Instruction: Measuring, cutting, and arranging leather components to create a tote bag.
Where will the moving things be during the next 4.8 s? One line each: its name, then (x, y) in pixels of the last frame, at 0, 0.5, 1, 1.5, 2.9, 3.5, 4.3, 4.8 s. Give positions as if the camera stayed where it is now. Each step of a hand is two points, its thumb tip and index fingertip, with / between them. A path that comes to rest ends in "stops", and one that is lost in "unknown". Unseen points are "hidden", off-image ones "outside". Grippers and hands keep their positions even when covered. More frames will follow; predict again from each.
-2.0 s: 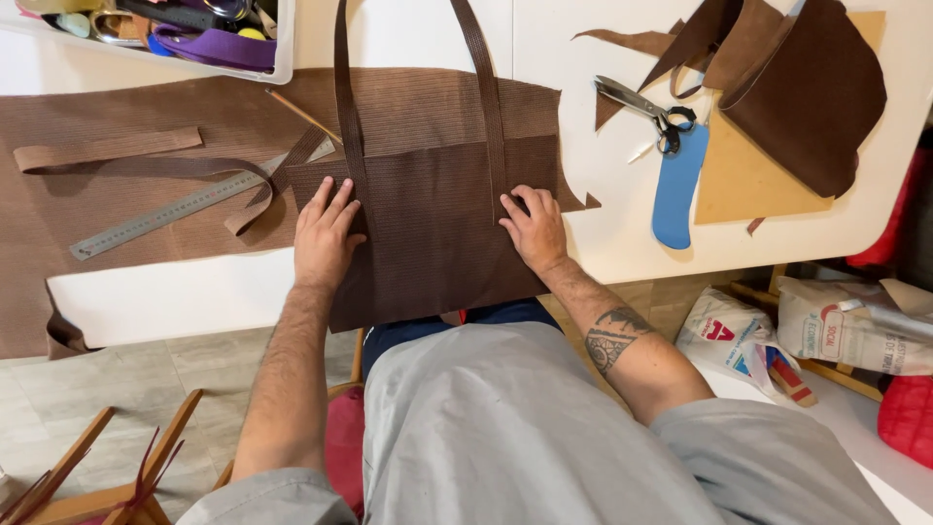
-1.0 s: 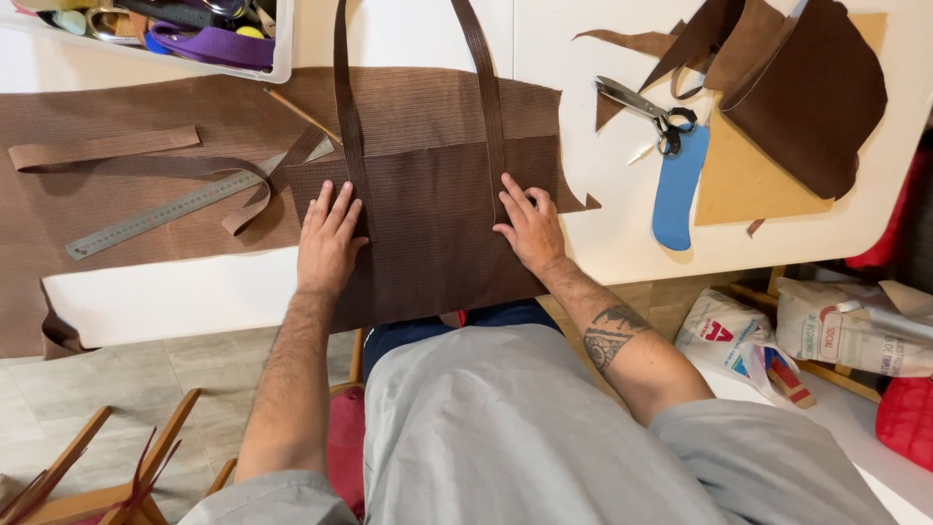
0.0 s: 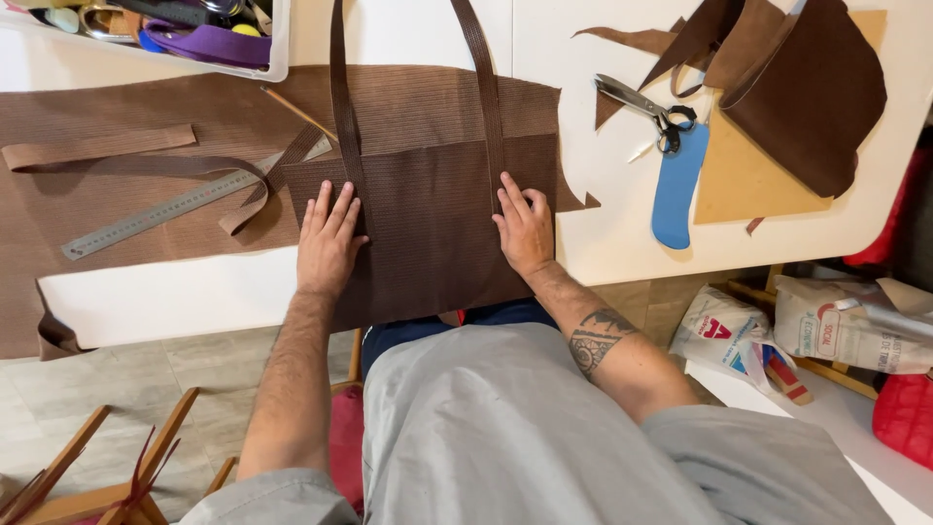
steel ruler: (195, 198) (195, 198) (195, 198) (195, 198) (209, 387) (411, 231) stops
left hand: (367, 237)/(360, 198) (371, 240)/(361, 200) (373, 240)/(363, 199) (311, 215)/(283, 186) (277, 367)/(277, 361) (357, 270)/(317, 272) (342, 247)/(309, 243) (347, 243)/(312, 242)
right hand: (491, 212)/(499, 188) (497, 219)/(498, 187) (497, 219)/(499, 187) (497, 232)/(504, 196) (418, 348)/(406, 305) (488, 225)/(480, 206) (485, 221)/(475, 203) (484, 218)/(473, 204)

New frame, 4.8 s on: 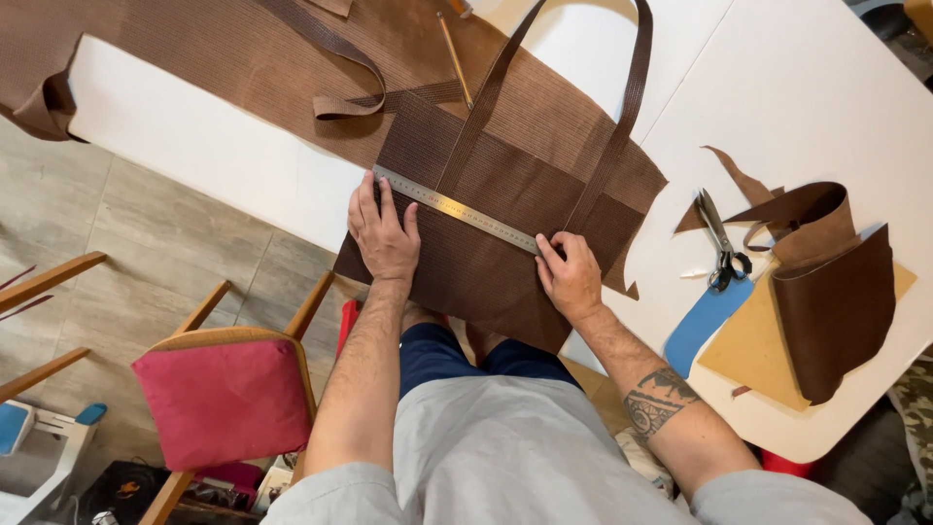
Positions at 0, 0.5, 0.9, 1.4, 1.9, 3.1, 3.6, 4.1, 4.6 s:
steel ruler: (480, 220) (479, 222) (479, 221) (490, 224) (615, 244) (503, 233) (493, 227) stops
left hand: (418, 202)/(385, 181) (438, 207)/(384, 182) (438, 207)/(385, 182) (439, 209)/(381, 179) (454, 225)/(404, 184) (399, 203)/(371, 184) (386, 199)/(374, 176) (399, 203)/(379, 178) (399, 202)/(379, 177)
right hand: (540, 256)/(540, 238) (541, 256)/(539, 238) (541, 256)/(540, 238) (542, 255)/(542, 238) (670, 296)/(676, 280) (551, 262)/(552, 248) (542, 257)/(542, 240) stops

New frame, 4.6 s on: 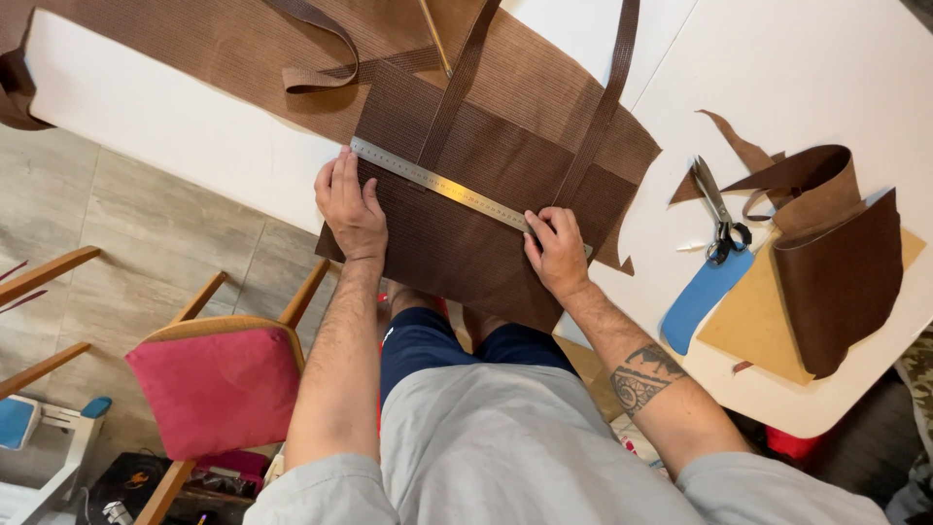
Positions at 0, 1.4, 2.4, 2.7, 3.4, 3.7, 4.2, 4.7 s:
steel ruler: (471, 198) (634, 294) (637, 281) (635, 278) (635, 277) (633, 277) (632, 277) (647, 274)
left hand: (375, 177)/(353, 152) (555, 266)/(550, 240) (556, 274)/(560, 245) (554, 273)/(558, 245) (551, 272)/(559, 246) (553, 271)/(558, 245) (556, 273)/(557, 246) (467, 216)/(446, 175)
right hand: (528, 232)/(528, 214) (687, 324)/(690, 309) (687, 307)/(689, 294) (686, 305)/(688, 292) (684, 301)/(686, 287) (682, 302)/(684, 287) (683, 306)/(689, 286) (639, 332)/(641, 314)

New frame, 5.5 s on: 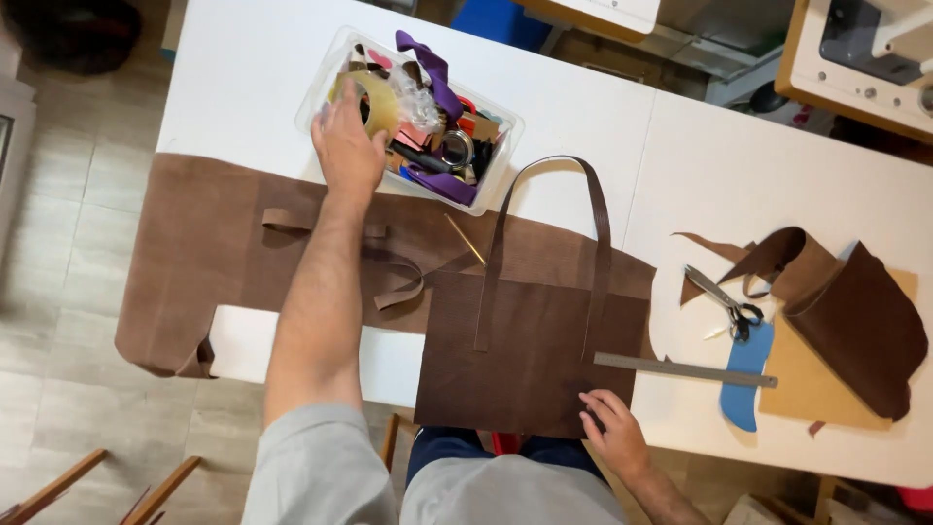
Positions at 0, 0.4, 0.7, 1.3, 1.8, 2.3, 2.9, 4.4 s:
roll of clear packing tape: (367, 105) (277, 60) (353, 103) stops
purple webbing strap: (437, 109) (437, 109) (437, 109) (416, 107) (424, 109) (445, 141) (407, 159) (420, 130)
left hand: (383, 138)/(348, 84) (261, 68)/(204, 23) (367, 122)/(376, 86) (384, 156)/(391, 130) (442, 124)/(424, 80) (438, 136)/(426, 103) (396, 145)/(371, 123) (381, 146)/(350, 83)
right hand: (585, 412)/(581, 396) (585, 426)/(582, 411) (565, 409)/(563, 395) (576, 422)/(573, 410) (571, 391)/(568, 380) (556, 383)/(552, 374) (568, 400)/(565, 392) (568, 410)/(565, 399)

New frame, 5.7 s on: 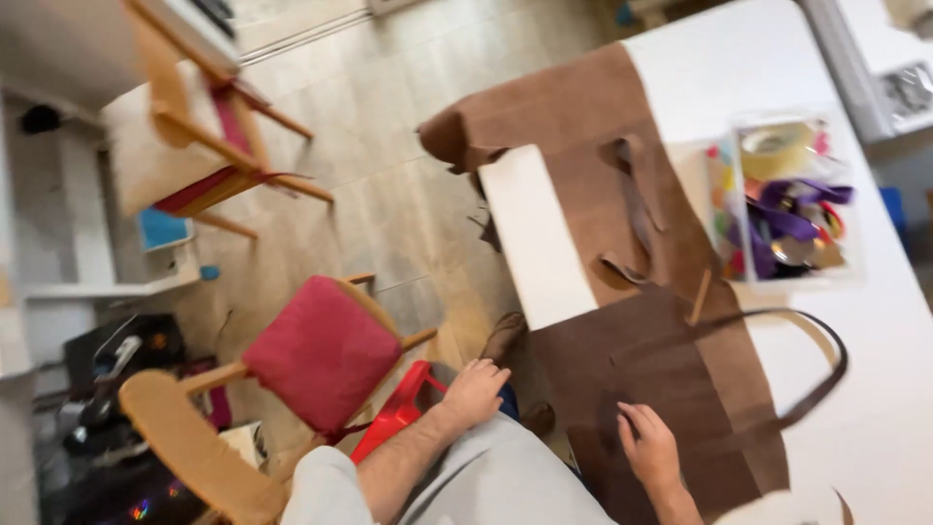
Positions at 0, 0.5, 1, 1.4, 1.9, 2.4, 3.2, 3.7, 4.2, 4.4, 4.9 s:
purple webbing strap: (787, 213) (787, 213) (787, 213) (817, 209) (800, 217) (835, 202) (815, 226) stops
left hand: (500, 397)/(506, 373) (663, 272)/(704, 241) (766, 256)/(764, 262) (810, 216)/(820, 212) (760, 250)/(774, 258) (774, 237)/(797, 232) (612, 426)/(630, 427) (631, 386)/(636, 366) (603, 423)/(610, 411) (593, 415)/(598, 401) (688, 276)/(719, 254)
right hand: (623, 415)/(621, 402) (635, 483)/(639, 473) (598, 515)/(598, 508) outside/(620, 517) (611, 519)/(613, 510) (592, 510)/(593, 502) (470, 521)/(473, 516) unknown

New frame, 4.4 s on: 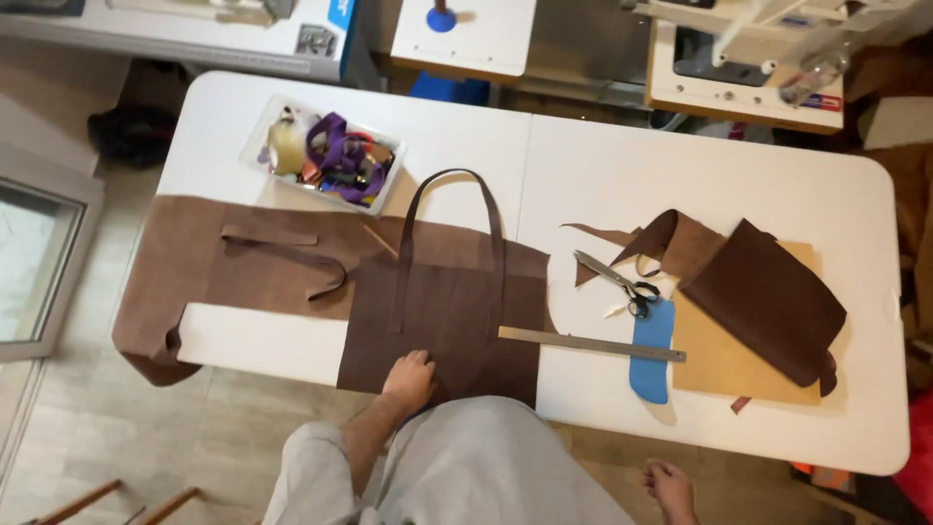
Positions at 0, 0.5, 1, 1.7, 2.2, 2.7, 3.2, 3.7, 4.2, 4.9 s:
roll of clear packing tape: (287, 146) (287, 146) (285, 134) (326, 173) (263, 147) stops
purple webbing strap: (340, 156) (340, 156) (340, 156) (340, 156) (340, 156) (340, 156) (339, 166) (338, 175) (336, 177) (322, 175)
crumpled clear plastic bag: (306, 125) (306, 125) (306, 125) (306, 144) (305, 157) hidden hidden hidden hidden hidden
notched cardboard template: (378, 152) (378, 152) (378, 152) (378, 152) (378, 152) (378, 152) (375, 156) (362, 168) (357, 174) (343, 128)
left hand: (436, 384)/(430, 371) (347, 258)/(339, 229) (301, 144)/(279, 115) (343, 184)/(349, 168) (290, 180)/(299, 147) (314, 172)/(342, 155) (345, 181)/(361, 144) (348, 188)/(348, 160) (340, 185)/(342, 160) (370, 341)/(376, 319)
right hand: (652, 464)/(645, 461) (583, 470)/(582, 468) (513, 467)/(515, 463) (501, 455)/(505, 455) (495, 449)/(501, 449) (496, 441)/(501, 440) (484, 416)/(490, 412) (481, 416)/(486, 411) (484, 429)/(489, 423) (489, 411)/(493, 401)

